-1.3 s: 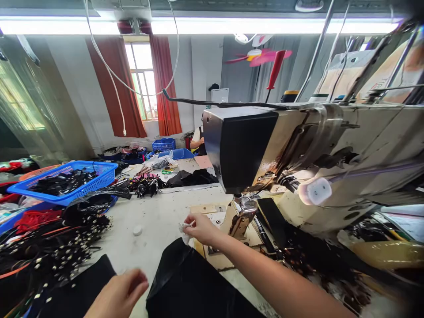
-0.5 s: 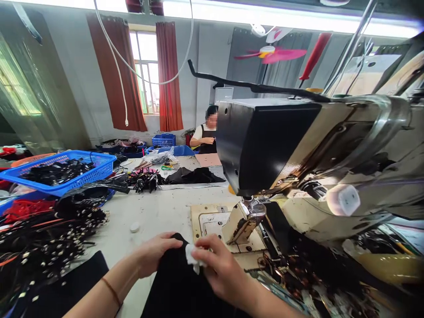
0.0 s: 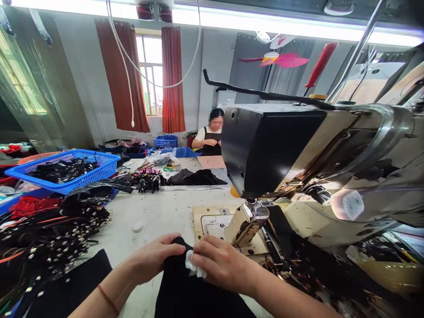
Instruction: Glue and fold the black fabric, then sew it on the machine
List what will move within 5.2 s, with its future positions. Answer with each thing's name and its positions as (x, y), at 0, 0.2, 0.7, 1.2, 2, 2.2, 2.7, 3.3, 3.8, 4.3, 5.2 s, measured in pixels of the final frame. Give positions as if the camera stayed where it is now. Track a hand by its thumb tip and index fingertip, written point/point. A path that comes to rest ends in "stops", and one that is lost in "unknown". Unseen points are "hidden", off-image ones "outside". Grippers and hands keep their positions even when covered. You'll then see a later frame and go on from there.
black fabric panel with glue streaks: (192, 293) (193, 288) (188, 287) (198, 287) (201, 278) (195, 284) (190, 285) (198, 280) (197, 282) (190, 277) (183, 294)
crumpled white wad: (195, 263) (207, 242) (210, 234) (201, 243) (206, 232) (193, 259) (192, 265) (193, 235) (190, 244) (210, 228) (200, 289)
left hand: (189, 250)/(185, 250) (184, 255)/(182, 253) (185, 254)/(185, 249) (186, 251)/(183, 250) (188, 244)/(182, 248) (188, 243)/(181, 245) (185, 244)/(174, 251) (178, 251)/(176, 251) (182, 248)/(177, 251) (170, 240)/(167, 243) (181, 294)/(195, 283)
right hand: (199, 265)/(191, 261) (206, 244)/(202, 244) (208, 246)/(194, 240) (206, 247)/(196, 243) (202, 248)/(193, 243) (201, 259)/(190, 253) (204, 258)/(195, 254) (197, 242)/(194, 241) (195, 245)/(192, 240) (210, 236)/(209, 238) (204, 281)/(201, 284)

